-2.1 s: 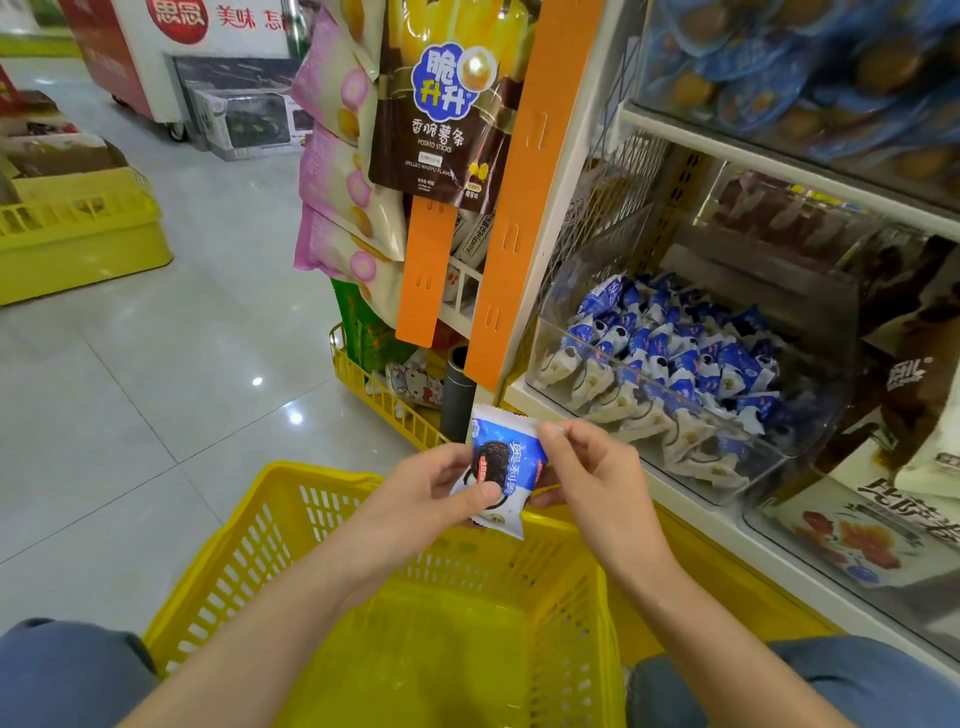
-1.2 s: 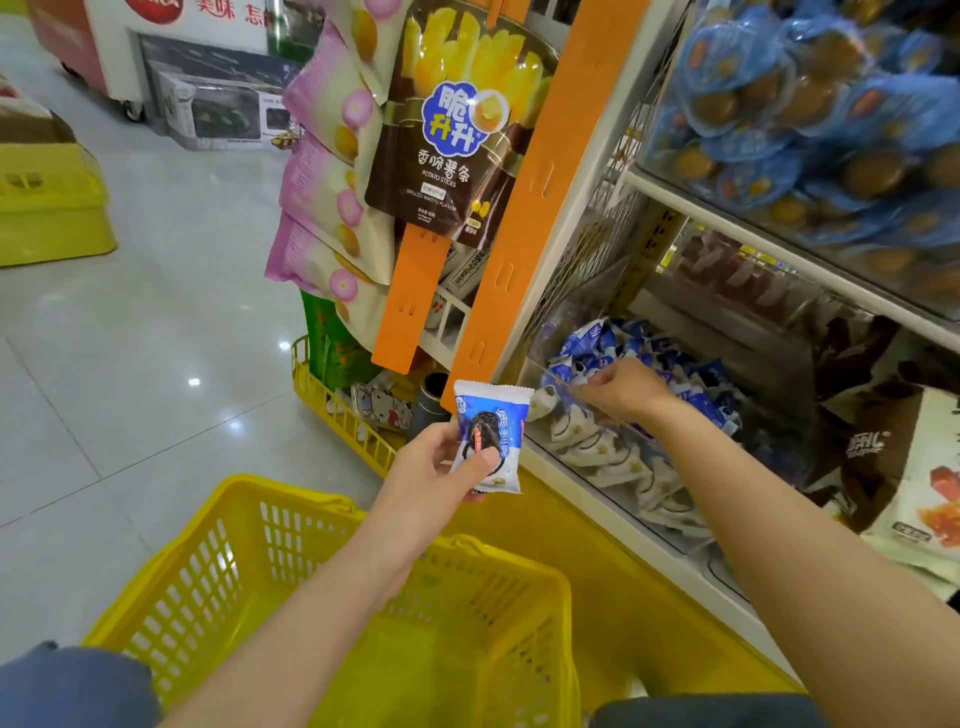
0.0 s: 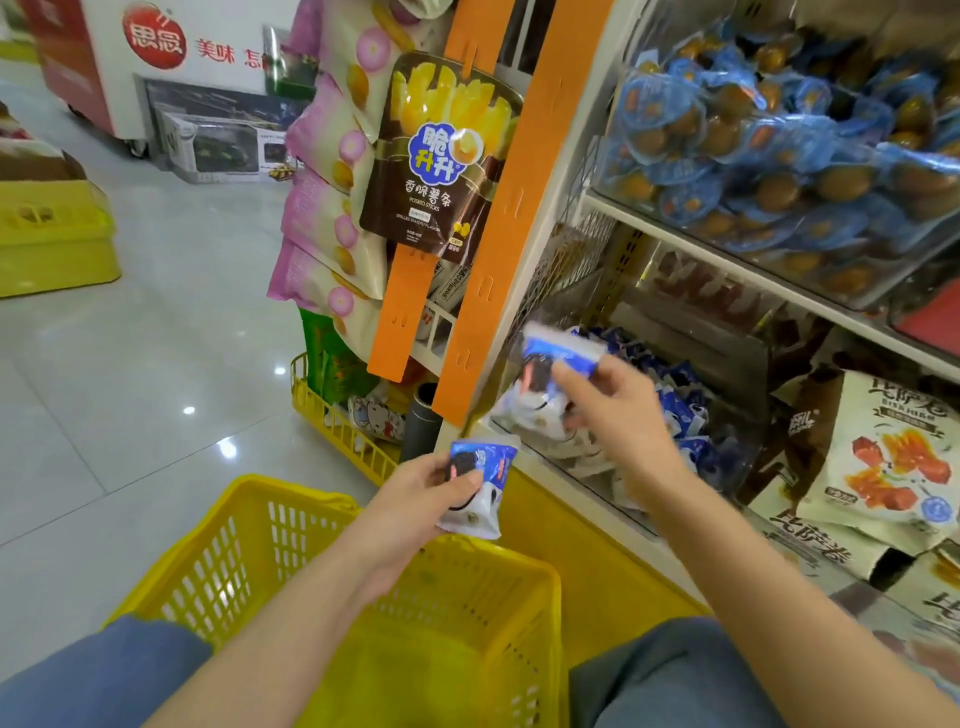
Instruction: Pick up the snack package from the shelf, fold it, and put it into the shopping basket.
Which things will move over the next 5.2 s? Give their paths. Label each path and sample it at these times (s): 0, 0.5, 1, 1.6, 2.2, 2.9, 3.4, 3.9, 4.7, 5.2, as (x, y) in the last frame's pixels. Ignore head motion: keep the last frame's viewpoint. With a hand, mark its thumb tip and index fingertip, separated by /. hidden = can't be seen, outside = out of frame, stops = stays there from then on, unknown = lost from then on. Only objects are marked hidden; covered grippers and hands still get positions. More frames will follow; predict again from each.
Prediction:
blue and white cookie packet: (546, 380) (566, 405) (540, 405) hidden hidden hidden hidden hidden hidden hidden
blue and white cookie packet: (475, 486) (460, 427) (469, 430) (479, 466) (471, 471) (466, 461) (473, 501) (456, 445) (471, 453) (465, 465)
left hand: (484, 472)/(493, 462) (464, 421)/(447, 400) (475, 421)/(464, 402) (490, 455)/(486, 436) (481, 434)/(482, 441) (439, 425)/(453, 428) (462, 443)/(475, 457) (441, 422)/(465, 441) (466, 443)/(478, 427) (475, 462)/(471, 444)
right hand: (555, 366)/(550, 375) (568, 386)/(593, 391) (564, 359)/(573, 378) (490, 423)/(483, 430) (492, 423)/(488, 430) (481, 450)/(488, 426) (462, 453)/(469, 456) (460, 478)/(457, 472) (497, 428)/(494, 424) (473, 447)/(474, 445)

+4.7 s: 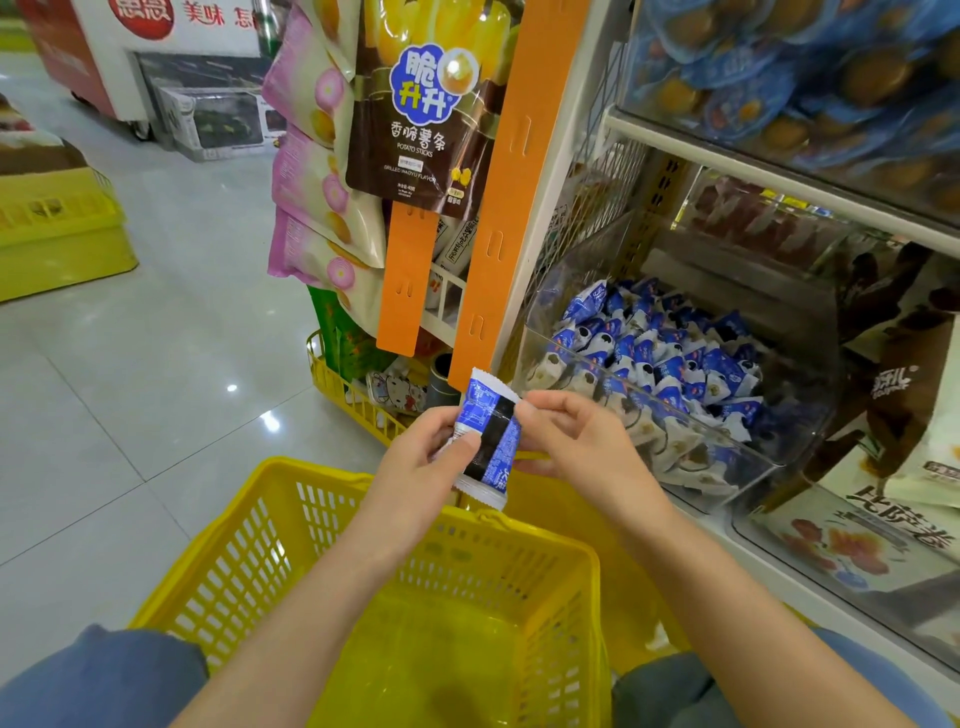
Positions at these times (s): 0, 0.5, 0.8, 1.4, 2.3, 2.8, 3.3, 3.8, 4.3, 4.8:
blue and white cookie packet: (486, 437) (479, 452) (478, 458) (474, 448) (473, 447) (479, 429) (487, 421) (460, 393) (520, 416) (632, 373)
blue and white cookie packet: hidden hidden hidden hidden hidden (612, 394) (618, 382) (511, 431) (503, 484) (490, 453)
left hand: (480, 427)/(492, 409) (492, 447)/(484, 428) (487, 449)/(487, 438) (448, 422)/(451, 431) (502, 440)/(502, 411) (496, 419)/(493, 394) (503, 421)/(497, 403) (479, 385)/(515, 389) (548, 483)/(551, 443) (511, 430)/(519, 418)
right hand: (515, 407)/(512, 401) (487, 431)/(489, 427) (488, 444)/(478, 446) (458, 450)/(458, 414) (483, 437)/(491, 393) (632, 341)/(628, 355) (619, 354)/(629, 358) (534, 400)/(540, 399) (530, 410)/(530, 427) (638, 343)/(651, 364)

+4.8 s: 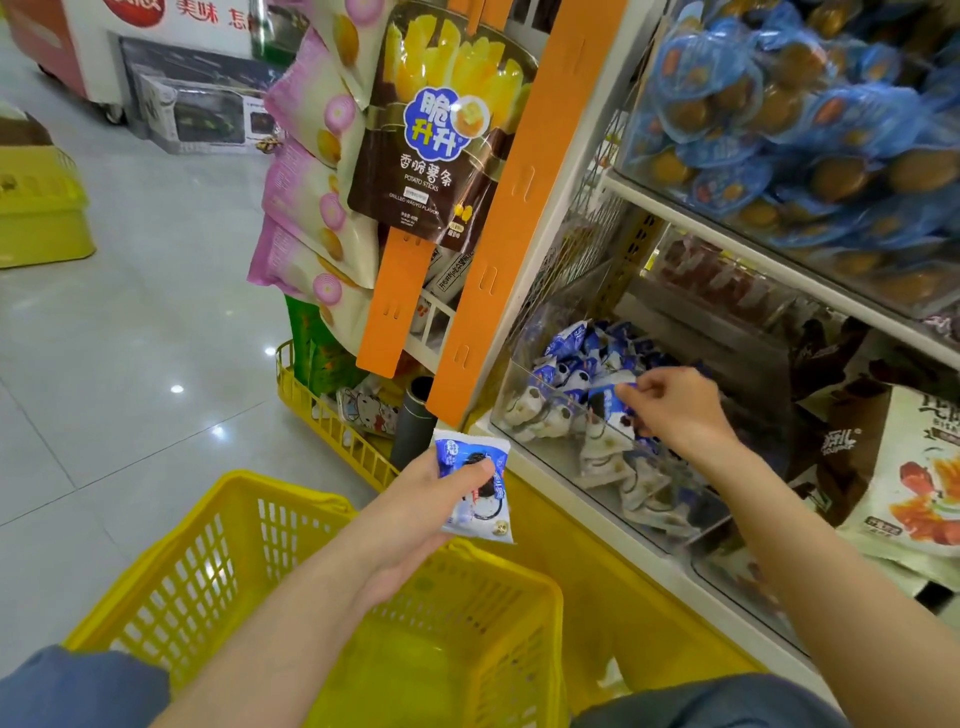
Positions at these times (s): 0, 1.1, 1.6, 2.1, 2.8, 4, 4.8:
blue and white cookie packet: (607, 413) (563, 412) hidden hidden hidden hidden hidden
blue and white cookie packet: (474, 485) (473, 485) (467, 470) (480, 495) (496, 450) (470, 488) (482, 472)
left hand: (496, 464)/(503, 451) (495, 464)/(493, 450) (487, 450)/(486, 434) (477, 446)/(485, 449) (470, 449)/(463, 467) (465, 468)/(467, 450) (467, 469)/(474, 416)
right hand: (615, 385)/(625, 406) (561, 400)/(569, 404) (556, 376)/(552, 364) (491, 466)/(487, 459) (520, 425)/(517, 431) (485, 465)/(474, 467) (486, 480)/(504, 420)

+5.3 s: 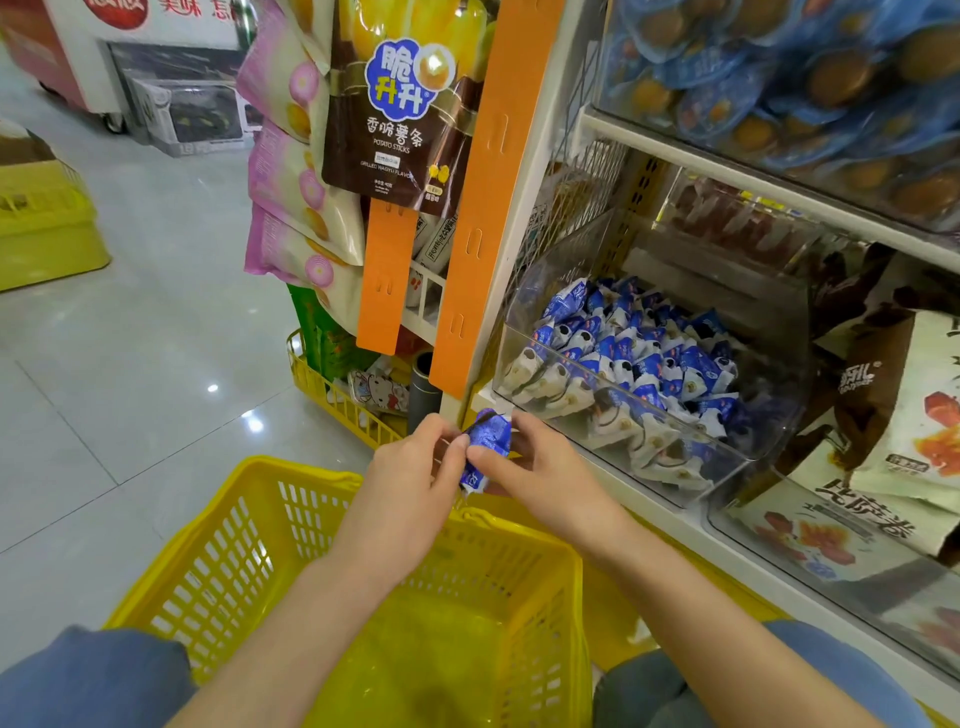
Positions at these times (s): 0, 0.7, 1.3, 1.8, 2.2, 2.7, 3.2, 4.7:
blue and white cookie packet: (486, 449) (478, 420) (475, 425) (488, 424) (490, 425) (470, 431) (515, 404) (584, 397)
blue and white cookie packet: hidden hidden hidden (612, 412) (614, 412) (609, 327) (519, 469) (500, 439)
left hand: (466, 431)/(471, 441) (484, 430)/(489, 414) (482, 421)/(479, 403) (495, 421)/(488, 391) (496, 418)/(488, 395) (467, 408)/(468, 414) (542, 454)/(532, 401) (510, 414)/(514, 399)
right hand: (462, 444)/(474, 413) (477, 426)/(486, 390) (581, 339)/(572, 329) (600, 393)/(623, 399) (599, 406)/(610, 394) (628, 302)/(624, 282) (542, 370)/(530, 358) (586, 368)/(603, 382)

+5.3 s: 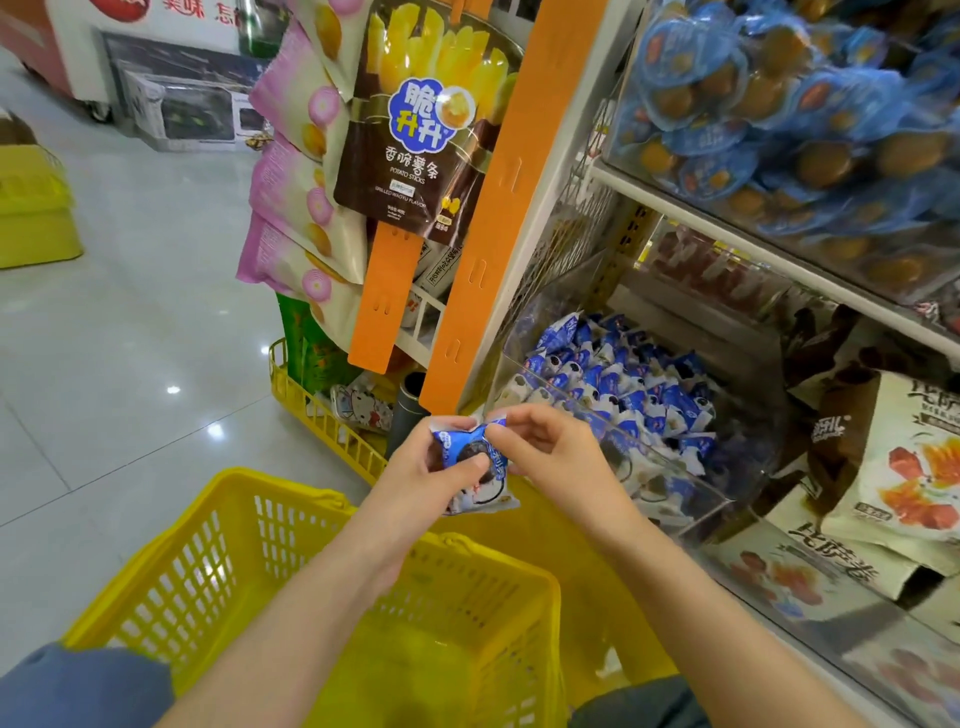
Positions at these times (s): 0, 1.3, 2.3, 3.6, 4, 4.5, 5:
blue and white cookie packet: (475, 465) (491, 429) (458, 459) (480, 457) (486, 454) (501, 460) (496, 452)
left hand: (485, 449)/(486, 420) (473, 451)/(463, 469) (468, 451)/(443, 417) (455, 440)/(479, 450) (493, 457)/(507, 442) (520, 460)/(513, 433) (502, 439)/(500, 424)
right hand: (487, 427)/(482, 422) (529, 410)/(525, 413) (482, 449)/(465, 439) (477, 441)/(489, 398) (510, 421)/(501, 422) (633, 358)/(618, 362) (603, 429)/(629, 432)

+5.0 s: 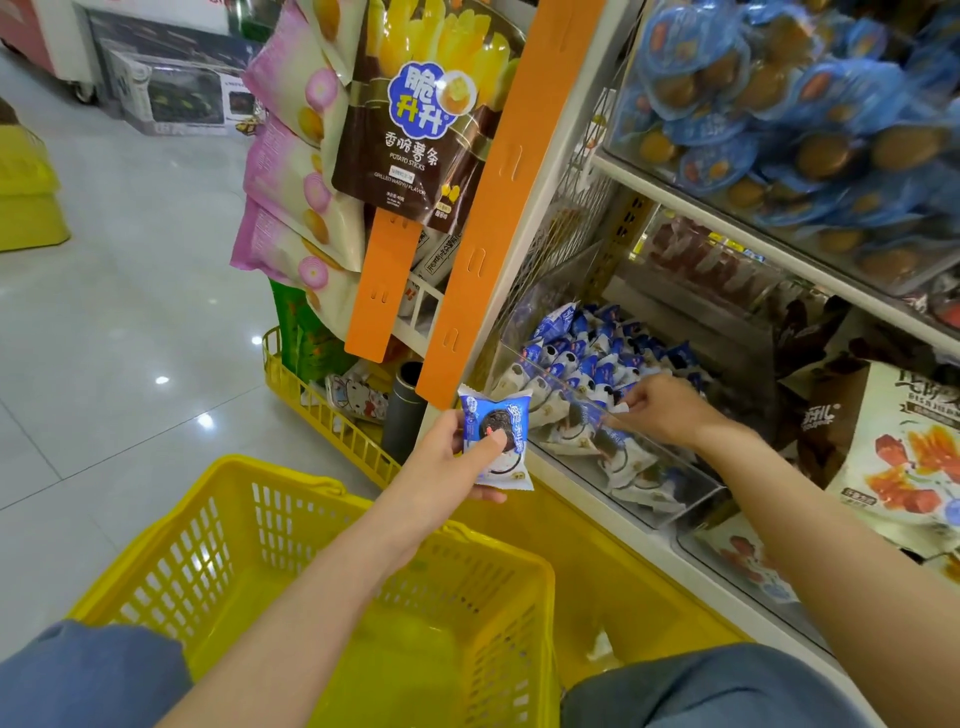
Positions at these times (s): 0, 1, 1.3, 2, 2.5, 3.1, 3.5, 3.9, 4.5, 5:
blue and white cookie packet: (495, 438) (512, 449) (593, 363) (609, 428) (618, 445) stops
blue and white cookie packet: (622, 444) (502, 515) (508, 463) (496, 456) stops
left hand: (501, 427)/(499, 412) (505, 424)/(526, 447) (507, 441)/(513, 434) (495, 435)/(489, 418) (495, 437)/(489, 426) (492, 434)/(486, 423) (489, 433)/(484, 419) (483, 430)/(476, 414) (485, 430)/(476, 419) (485, 432)/(477, 424)
right hand: (599, 418)/(624, 421) (507, 408)/(515, 438) (604, 339)/(596, 336) (600, 411)/(636, 413) (600, 409)/(629, 431) (570, 403)/(575, 416) (569, 392)/(580, 399) (567, 385)/(591, 399) (603, 397)/(606, 407) (607, 423)/(635, 430)

